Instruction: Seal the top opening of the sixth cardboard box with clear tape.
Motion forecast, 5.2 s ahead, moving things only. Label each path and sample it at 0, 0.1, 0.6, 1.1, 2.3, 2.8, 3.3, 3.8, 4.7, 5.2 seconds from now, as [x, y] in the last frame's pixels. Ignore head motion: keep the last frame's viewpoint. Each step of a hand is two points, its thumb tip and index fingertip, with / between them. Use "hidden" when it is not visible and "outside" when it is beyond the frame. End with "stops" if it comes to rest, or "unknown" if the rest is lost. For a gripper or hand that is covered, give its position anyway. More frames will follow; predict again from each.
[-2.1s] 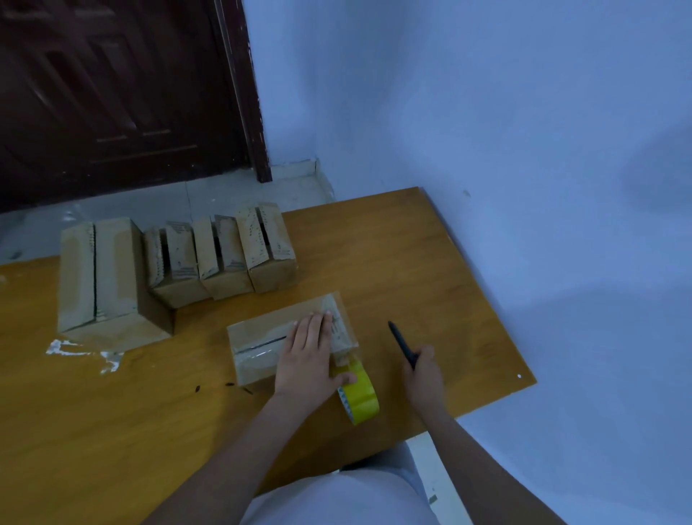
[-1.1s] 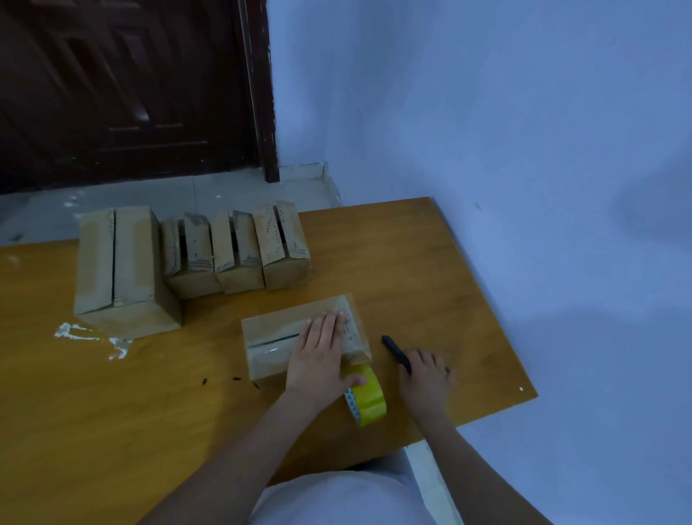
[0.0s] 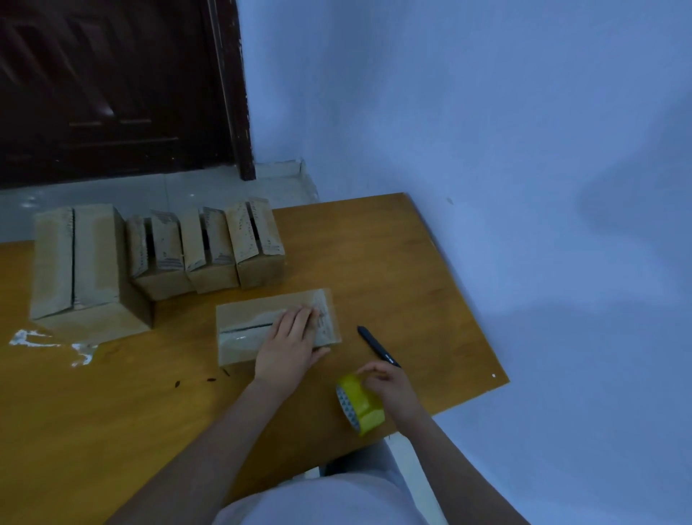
medium cardboard box: [277, 331] [275, 327] [273, 329] [271, 328] [271, 329] [271, 322] [275, 321] [293, 323] [338, 297] [360, 238]
yellowish clear tape roll: [360, 404] [362, 403] [361, 400] [359, 394] [360, 400] [361, 400] [357, 385] [363, 377] [410, 353] [434, 258]
left hand: [321, 360]/[306, 317] [326, 357]/[309, 316] [333, 296]/[317, 286] [343, 294]/[327, 300] [330, 350]/[329, 344] [321, 306]/[334, 293] [251, 313]/[223, 302] [252, 318]/[241, 318] [304, 327]/[292, 301] [329, 231]/[313, 226]
right hand: [362, 383]/[354, 378] [365, 381]/[356, 377] [362, 377]/[355, 372] [354, 370]/[347, 367] [357, 374]/[349, 373] [358, 372]/[350, 373] [344, 353]/[340, 360] [349, 347]/[347, 354] [400, 337]/[406, 341] [426, 237]/[430, 238]

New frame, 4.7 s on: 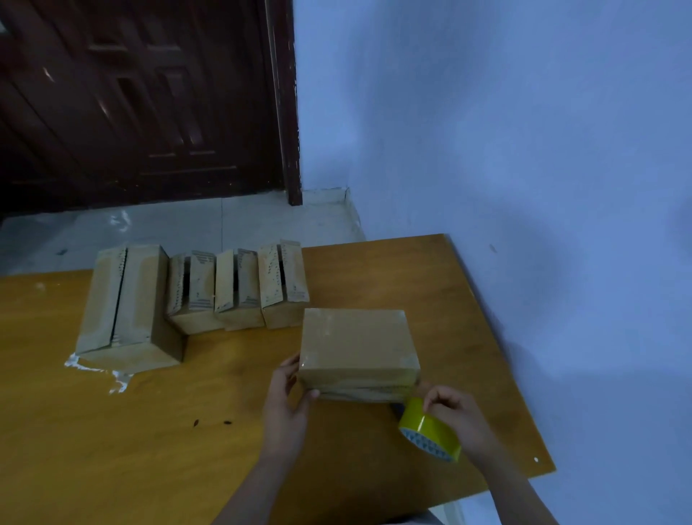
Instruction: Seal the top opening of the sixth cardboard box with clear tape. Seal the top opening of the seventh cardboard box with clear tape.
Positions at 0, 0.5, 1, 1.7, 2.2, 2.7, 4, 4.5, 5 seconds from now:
medium cardboard box: [358, 353] [387, 289] [389, 255] [388, 260] stops
yellowish clear tape roll: [429, 432] [465, 323] [430, 298] [326, 313] [370, 386] [444, 413] [465, 463] [435, 450] [453, 391]
small printed cardboard box: [283, 284] [283, 284] [283, 284] [281, 279] [321, 332] [383, 354] [365, 354] [362, 365] [380, 359]
small cardboard box with loose flaps: [239, 289] [239, 289] [239, 289] [239, 288] [276, 335] [334, 363] [281, 349] stops
left hand: [317, 386]/[306, 360] [354, 282]/[340, 273] [359, 243]/[337, 240] [233, 280]/[223, 282] [277, 331]/[248, 322] [353, 377]/[306, 352] [368, 389]/[367, 339] [356, 403]/[359, 353] [369, 391]/[381, 340]
right hand: [420, 410]/[426, 417] [458, 298]/[462, 300] [416, 277]/[423, 285] [314, 290]/[312, 289] [360, 355]/[358, 364] [419, 378]/[418, 383] [442, 425]/[441, 435] [421, 406]/[407, 402] [447, 360]/[450, 367]

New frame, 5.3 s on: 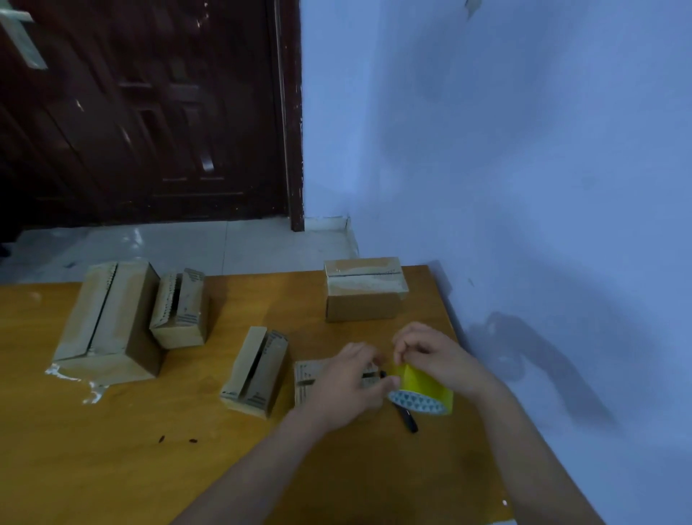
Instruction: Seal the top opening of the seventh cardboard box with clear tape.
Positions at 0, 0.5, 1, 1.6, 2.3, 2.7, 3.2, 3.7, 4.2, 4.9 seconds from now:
yellowish clear tape roll: [422, 392] [380, 361] [405, 361] [421, 362] [405, 382] [402, 385] [403, 385] [402, 391] [402, 391] [373, 411]
small printed cardboard box: [335, 385] [335, 385] [335, 385] [335, 385] [340, 384] [340, 385] [340, 387] [338, 388] [338, 388] [310, 390]
left hand: [399, 375]/[385, 359] [350, 338]/[346, 353] [293, 326]/[296, 333] [297, 371]/[302, 376] [281, 373]/[289, 374] [283, 377]/[284, 377] [278, 389]/[282, 397] [280, 388]/[283, 398] [286, 388]/[288, 402] [269, 384]/[272, 387]
right hand: [405, 358]/[401, 369] [348, 327]/[329, 307] [373, 337]/[392, 348] [397, 360]/[418, 361] [378, 363]/[385, 361] [375, 368]/[381, 357] [375, 369]/[383, 366] [374, 372]/[383, 368] [373, 372]/[383, 376] [349, 386]/[364, 397]

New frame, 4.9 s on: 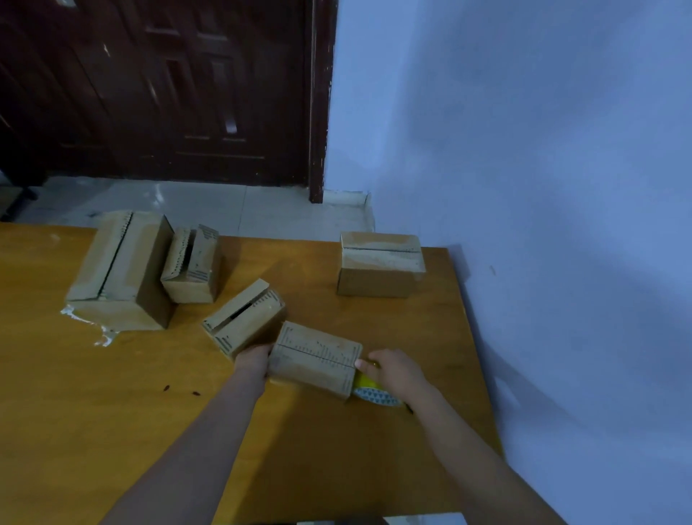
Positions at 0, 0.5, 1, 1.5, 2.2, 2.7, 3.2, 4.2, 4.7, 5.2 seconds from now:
yellowish clear tape roll: [376, 388] [374, 392] [373, 394] [372, 400] [372, 405] [378, 419] stops
black pen-shaped cutter: [408, 406] [408, 406] [408, 406] [408, 406] [408, 406] [408, 406] [408, 406] [414, 385] [388, 388] [393, 371]
small printed cardboard box: [315, 359] [310, 363] [313, 363] [315, 362] [313, 362] [315, 357] [312, 348] stops
left hand: [273, 348]/[276, 351] [255, 355]/[254, 353] [273, 349]/[261, 382] [271, 348]/[265, 344] [334, 380]/[303, 354] [338, 358]/[311, 323] [363, 396]/[331, 365] stops
right hand: [354, 360]/[368, 373] [358, 365]/[363, 383] [361, 370]/[365, 385] [359, 374]/[361, 388] [362, 392]/[367, 406] [357, 391]/[376, 407] [369, 382]/[363, 411] [409, 379]/[397, 380] [382, 383]/[367, 365] [389, 366]/[383, 357]

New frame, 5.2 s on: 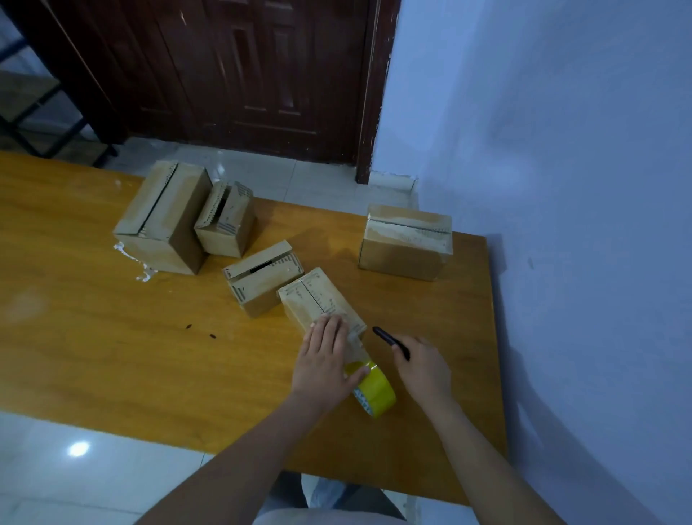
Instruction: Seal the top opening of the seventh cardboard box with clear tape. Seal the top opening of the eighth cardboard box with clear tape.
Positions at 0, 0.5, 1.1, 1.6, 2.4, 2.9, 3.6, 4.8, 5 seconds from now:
yellowish clear tape roll: [374, 391] [373, 390] [374, 390] [370, 392] [382, 400] [399, 393] [400, 361] [368, 394] [365, 393]
black pen-shaped cutter: [397, 346] [386, 360] [398, 352] [406, 349] stops
small printed cardboard box: [321, 308] [321, 308] [322, 308] [321, 308] [319, 301] [320, 320] [332, 330] stops
left hand: [368, 364]/[337, 331] [367, 364]/[337, 332] [368, 362]/[336, 327] [359, 347]/[345, 326] [335, 351]/[336, 316] [366, 334]/[349, 315] [391, 318]/[378, 324] [374, 285]/[362, 300] [376, 285]/[362, 300]
right hand: [395, 342]/[392, 333] [385, 360]/[379, 344] [397, 353]/[404, 348] [358, 361]/[355, 363] [376, 373]/[371, 370] [393, 365]/[391, 365] [400, 321]/[396, 313] [374, 369]/[374, 396] [374, 371]/[368, 394]

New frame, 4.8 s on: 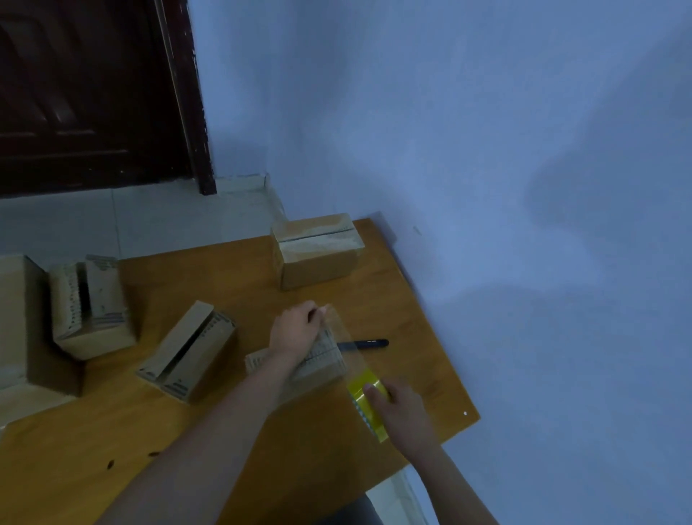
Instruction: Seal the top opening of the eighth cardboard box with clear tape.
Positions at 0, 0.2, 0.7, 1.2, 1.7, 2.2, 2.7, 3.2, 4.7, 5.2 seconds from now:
yellowish clear tape roll: [370, 406] [367, 407] [363, 413] [352, 406] [352, 409] [351, 416] [353, 426] [353, 412] [343, 394] [343, 393]
black pen-shaped cutter: [361, 344] [361, 344] [361, 344] [361, 344] [361, 344] [361, 344] [361, 344] [354, 346] [371, 361] [374, 368]
small printed cardboard box: [296, 365] [296, 365] [296, 365] [301, 366] [300, 371] [296, 375] [296, 373] [294, 362] [289, 344] [288, 344]
left hand: [322, 305]/[315, 324] [323, 304]/[316, 324] [321, 309]/[315, 325] [320, 321]/[320, 333] [326, 315]/[323, 316] [354, 392]/[326, 348] [347, 406]/[322, 358] [347, 393]/[319, 346] [344, 372]/[316, 321] [341, 375]/[310, 331]
right hand: [365, 381]/[373, 404] [365, 383]/[369, 406] [360, 391]/[357, 407] [347, 385]/[349, 390] [348, 388]/[343, 402] [349, 407]/[340, 411] [348, 404]/[342, 410] [362, 348]/[361, 328] [371, 362]/[369, 356] [356, 359]/[348, 347]

